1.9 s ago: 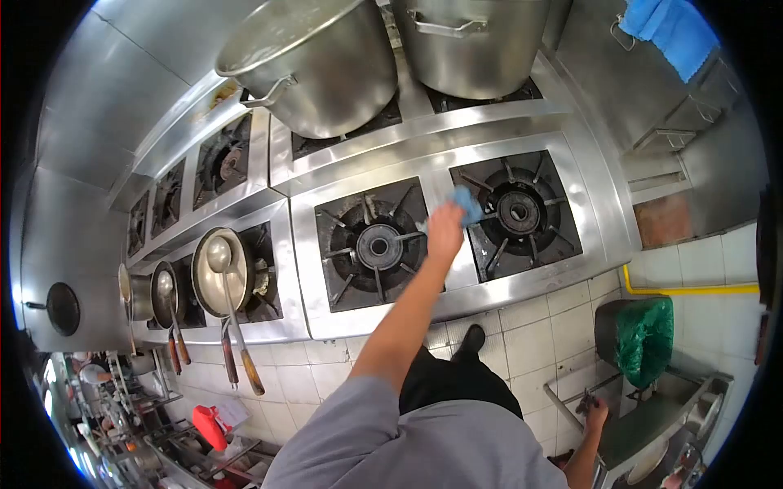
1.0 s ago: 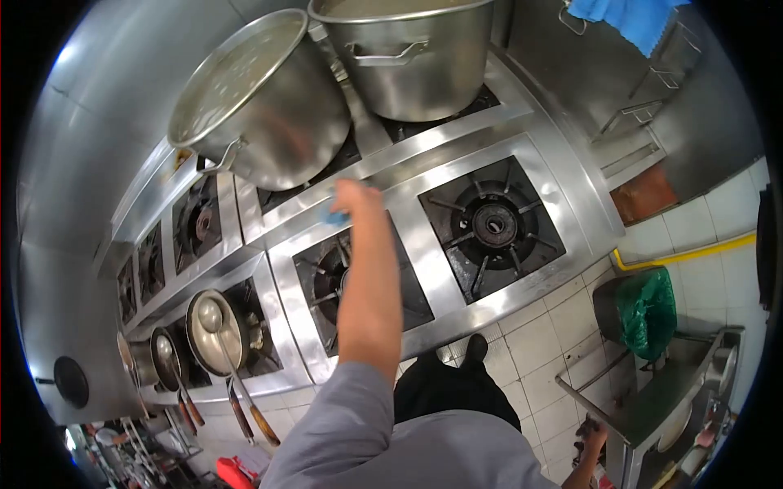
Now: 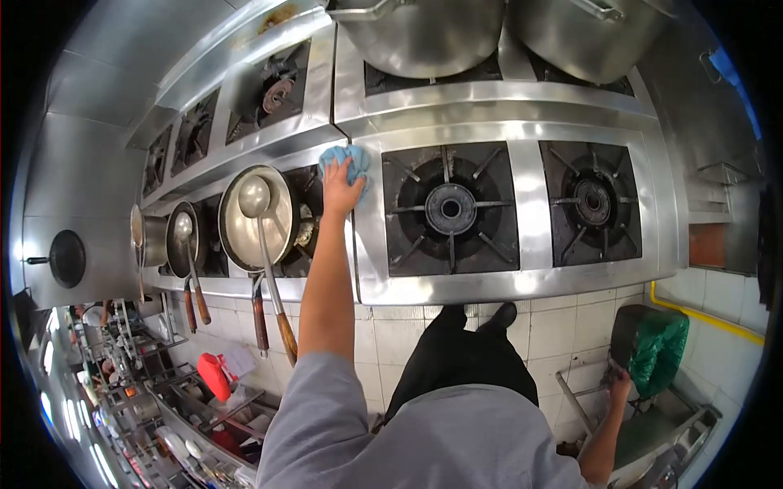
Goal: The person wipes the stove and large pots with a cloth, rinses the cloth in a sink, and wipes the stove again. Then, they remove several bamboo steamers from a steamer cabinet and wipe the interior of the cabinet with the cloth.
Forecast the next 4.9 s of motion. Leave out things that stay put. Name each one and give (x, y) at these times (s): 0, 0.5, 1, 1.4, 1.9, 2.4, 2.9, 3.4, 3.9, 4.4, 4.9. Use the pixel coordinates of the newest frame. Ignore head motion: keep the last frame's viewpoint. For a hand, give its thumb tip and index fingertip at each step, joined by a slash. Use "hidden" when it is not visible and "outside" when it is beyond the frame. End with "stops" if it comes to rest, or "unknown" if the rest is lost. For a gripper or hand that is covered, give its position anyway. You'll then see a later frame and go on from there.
blue cleaning cloth: (345, 163) (370, 280) (396, 291) (606, 286) (370, 289) (372, 189) (486, 135) (545, 244) (661, 284) (534, 288) (516, 289)
gray scouring pad: (614, 375) (588, 374) (576, 426) (558, 435) (585, 407) (601, 391) (605, 378) (604, 392) (593, 424) (608, 399) (600, 411)
left hand: (359, 177)/(349, 157) (372, 295)/(371, 274) (403, 296)/(399, 280) (588, 303)/(603, 293) (377, 304)/(378, 286) (366, 206)/(379, 185) (486, 130)/(487, 125) (549, 258)/(555, 241) (657, 297)/(669, 289) (524, 304)/(538, 283) (514, 310)/(517, 289)
right hand: (615, 371)/(616, 367) (590, 374)/(590, 369) (579, 426)/(580, 423) (564, 434)/(564, 430) (588, 408)/(589, 404) (604, 385)/(604, 384) (611, 373)/(611, 370) (609, 390)/(610, 386) (602, 421)/(604, 416) (617, 401)/(618, 396) (604, 414)/(606, 407)

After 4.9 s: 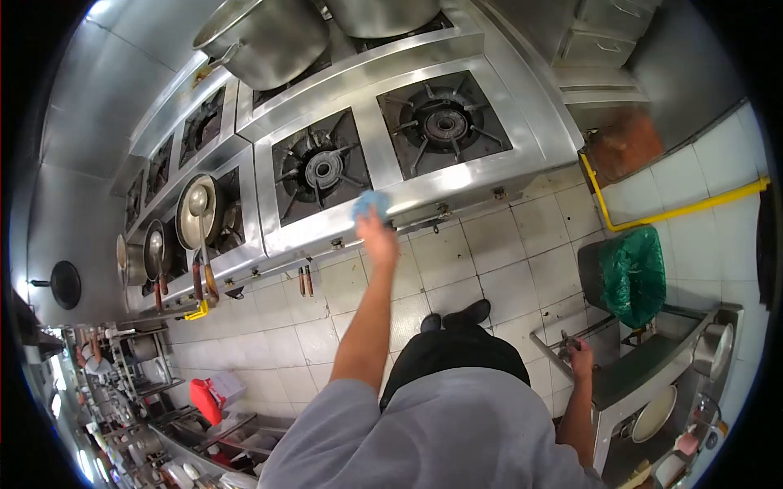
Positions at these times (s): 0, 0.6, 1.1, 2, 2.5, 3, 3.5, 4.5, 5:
blue cleaning cloth: (371, 205) (370, 333) (439, 368) (655, 439) (680, 431) (687, 427) (694, 413) (695, 421) (693, 414)
gray scouring pad: (568, 345) (607, 396) (713, 394) (717, 355) stops
left hand: (380, 227)/(369, 204) (384, 325)/(381, 321) (448, 350)/(448, 346) (665, 434)/(664, 425) (693, 428)/(693, 417) (708, 419)/(703, 416) (702, 402)/(695, 403) (717, 404)/(718, 402) (702, 398)/(694, 402)
right hand: (569, 343)/(569, 335) (610, 410)/(615, 402) (718, 407)/(720, 401) (668, 418)/(666, 417) (698, 417)/(701, 414) (683, 429)/(681, 418) (701, 413)/(704, 407) (695, 417)/(697, 411) (697, 422)/(702, 414)

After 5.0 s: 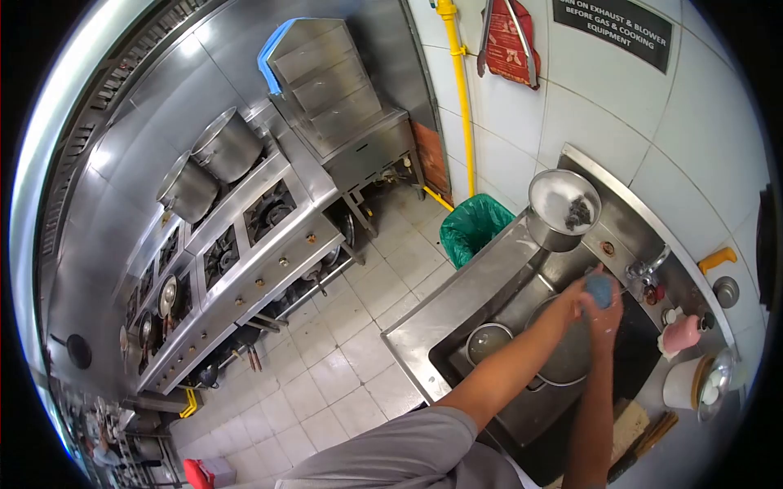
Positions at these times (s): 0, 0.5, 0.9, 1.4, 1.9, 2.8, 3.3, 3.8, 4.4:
blue cleaning cloth: (598, 290) (600, 298) (618, 289) (617, 286) (597, 287) (605, 306) (619, 289) (599, 301) (612, 296)
left hand: (598, 265)/(608, 282) (603, 258)/(605, 278) (614, 295)/(613, 271) (606, 243)/(613, 252) (606, 273)/(610, 282) (612, 274)/(615, 288) (615, 271)/(611, 280) (606, 272)/(612, 284) (610, 267)/(615, 281)
right hand: (596, 287)/(605, 275) (612, 278)/(615, 279) (629, 266)/(631, 264) (640, 280)/(638, 272) (619, 273)/(618, 278) (611, 279)/(613, 283) (632, 273)/(634, 272) (609, 282)/(611, 285) (610, 304)/(617, 287)

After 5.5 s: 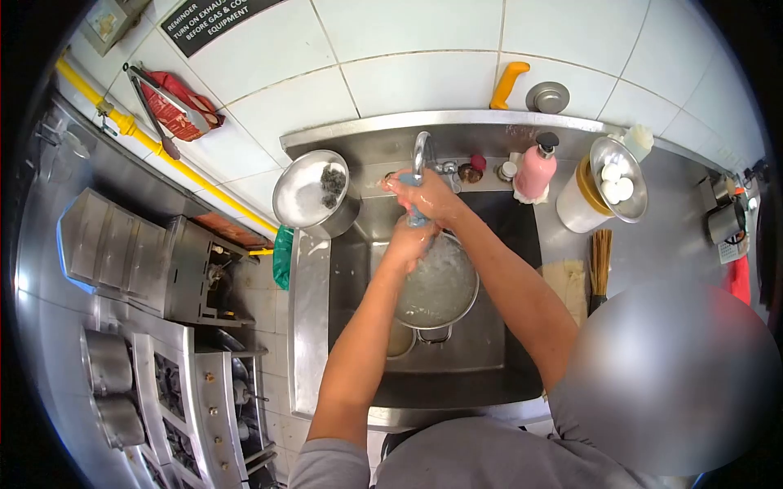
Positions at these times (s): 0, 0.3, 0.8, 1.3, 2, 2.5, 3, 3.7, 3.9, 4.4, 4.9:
blue cleaning cloth: (414, 200) (420, 230) (320, 379) (282, 479) (230, 471) (182, 428) outside outside (243, 469) (243, 471) (220, 462)
left hand: (439, 225)/(438, 221) (426, 236)/(418, 230) (310, 388)/(326, 378) (279, 482)/(277, 470) outside outside outside outside stops
right hand: (388, 186)/(385, 186) (409, 187)/(410, 209) (459, 186)/(460, 187) (293, 373)/(290, 360) (221, 466)/(221, 462) (186, 431)/(178, 426) outside outside/(230, 488) (240, 468)/(241, 460) (243, 471)/(241, 464) (219, 464)/(219, 455)

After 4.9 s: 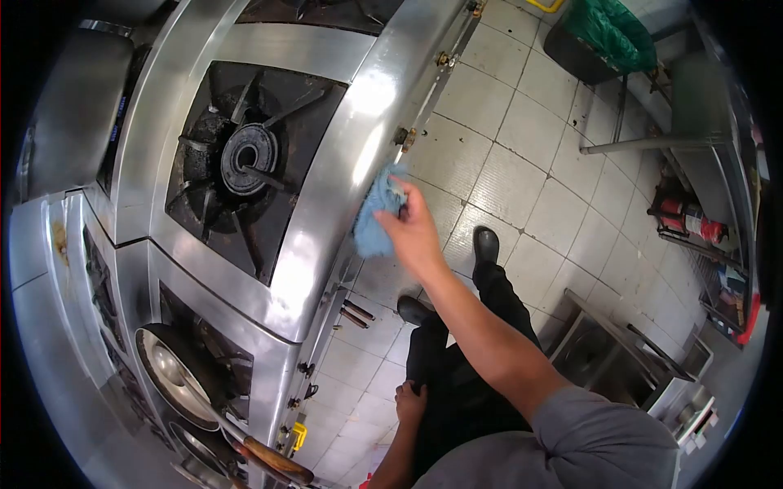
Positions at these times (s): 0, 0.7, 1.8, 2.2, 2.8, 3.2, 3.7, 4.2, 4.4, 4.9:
blue cleaning cloth: (379, 211) (399, 184) (429, 108) (439, 86) (435, 116) (463, 58) (444, 98) outside outside (486, 6)
left hand: (425, 384)/(412, 380) (427, 380)/(413, 377) (458, 307)/(441, 296) (444, 294)/(429, 284) (437, 274)/(423, 263) (433, 273)/(419, 263) (435, 267)/(421, 257) (440, 269)/(426, 261) (434, 268)/(421, 260) (428, 265)/(415, 255)
right hand: (376, 216)/(388, 188) (403, 173)/(415, 151) (433, 100)/(444, 84) (442, 74)/(449, 67) (433, 111)/(436, 102) (464, 47)/(471, 39) (448, 107)/(445, 82) outside outside outside

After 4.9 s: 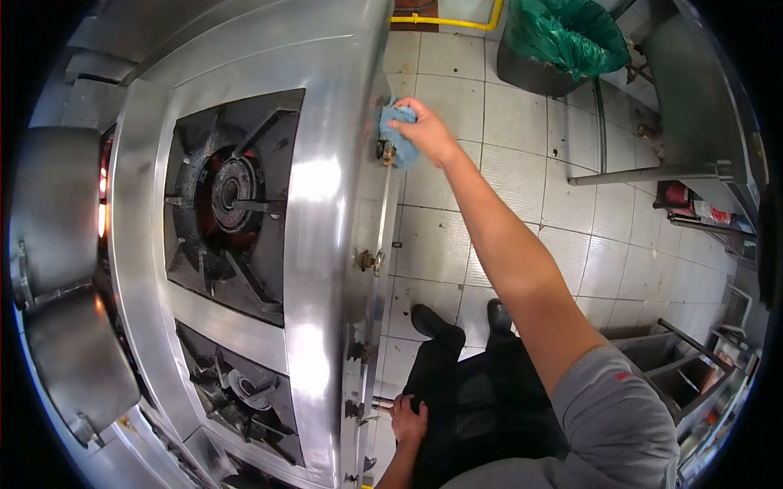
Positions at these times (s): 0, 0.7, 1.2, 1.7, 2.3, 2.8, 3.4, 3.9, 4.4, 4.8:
blue cleaning cloth: (398, 132) (403, 118) (404, 128) (402, 266) (401, 232) (412, 202) (335, 270) (329, 147) (508, 451) (677, 351)
left hand: (423, 401)/(411, 394) (431, 401)/(418, 393) (426, 403)/(413, 395) (435, 402)/(421, 394) (434, 407)/(421, 401) (444, 414)/(431, 408) (452, 415)/(439, 408) (449, 415)/(437, 409) (494, 424)/(483, 410) (549, 422)/(540, 400)
right hand: (387, 127)/(391, 115) (389, 104)/(394, 87) (390, 121)/(394, 110) (402, 241)/(393, 223) (391, 195)/(397, 172) (384, 171)/(394, 141) (340, 268)/(316, 240) (316, 171)/(322, 164) (502, 441)/(496, 420) (678, 336)/(678, 331)

